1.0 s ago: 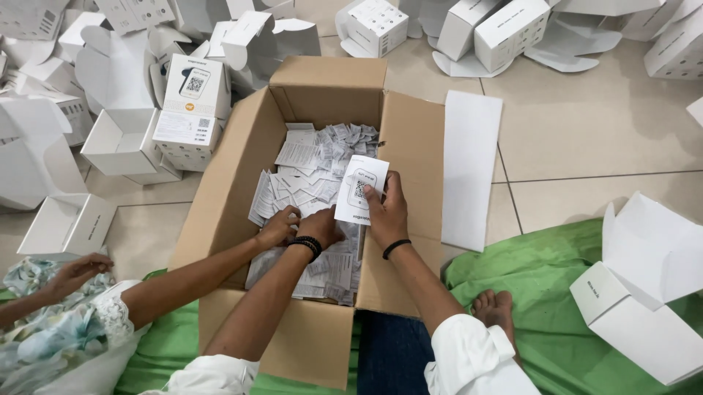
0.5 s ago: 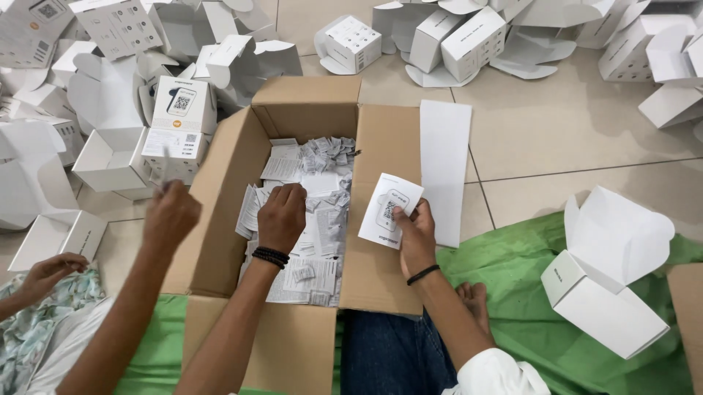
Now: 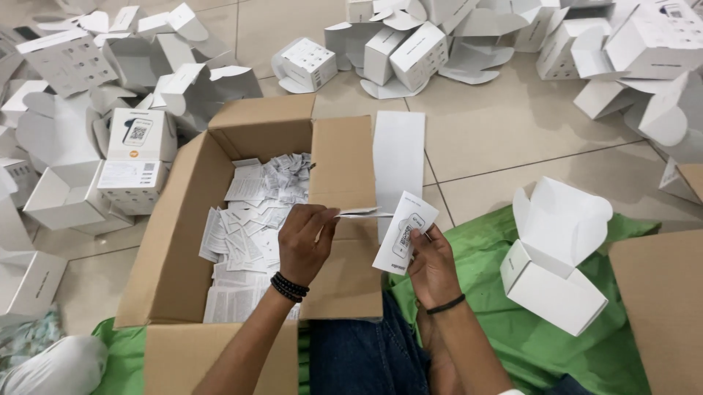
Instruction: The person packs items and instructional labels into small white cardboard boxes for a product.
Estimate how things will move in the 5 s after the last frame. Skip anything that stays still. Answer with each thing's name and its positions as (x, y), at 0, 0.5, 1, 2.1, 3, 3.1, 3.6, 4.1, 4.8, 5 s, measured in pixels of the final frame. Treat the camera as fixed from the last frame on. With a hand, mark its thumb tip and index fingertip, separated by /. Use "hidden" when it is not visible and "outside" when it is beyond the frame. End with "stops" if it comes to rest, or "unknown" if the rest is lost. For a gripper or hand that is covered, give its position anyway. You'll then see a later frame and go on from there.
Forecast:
white QR code card: (404, 234) (522, 296) (495, 309) (590, 302) (534, 272) (539, 284) stops
white Jio booklet: (357, 215) (476, 283) (504, 266) (637, 269) hidden hidden hidden hidden hidden hidden
printed text leaflet: (356, 210) (505, 241) (442, 177) hidden hidden hidden hidden hidden hidden hidden
small white box with open lid: (552, 269) (552, 269) (552, 269) (547, 267) (553, 250) stops
left hand: (334, 218)/(334, 214) (472, 245)/(464, 250) (408, 185)/(412, 194) (517, 280)/(497, 267) (487, 247)/(477, 232) (451, 225)/(446, 213) (295, 202)/(295, 188) (332, 153)/(332, 145) (687, 319)/outside outside
right hand: (415, 233)/(414, 218) (549, 300)/(548, 282) (525, 303)/(532, 283) (632, 298)/(633, 292) (523, 283)/(532, 267) (482, 271)/(486, 254) (309, 263)/(307, 248) (395, 271)/(393, 249) outside outside

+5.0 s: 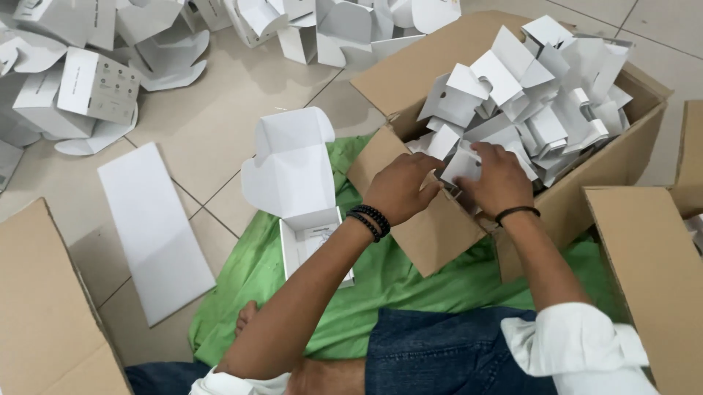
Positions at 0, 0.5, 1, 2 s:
folded white cardboard insert: (497, 80) (497, 80) (498, 91) (383, 201)
left hand: (436, 188)/(440, 168) (443, 199)/(444, 187) (446, 206)/(446, 202) (336, 239)/(314, 200)
right hand: (463, 172)/(477, 145) (459, 181)/(470, 162) (495, 119)/(504, 95) (408, 229)/(400, 219)

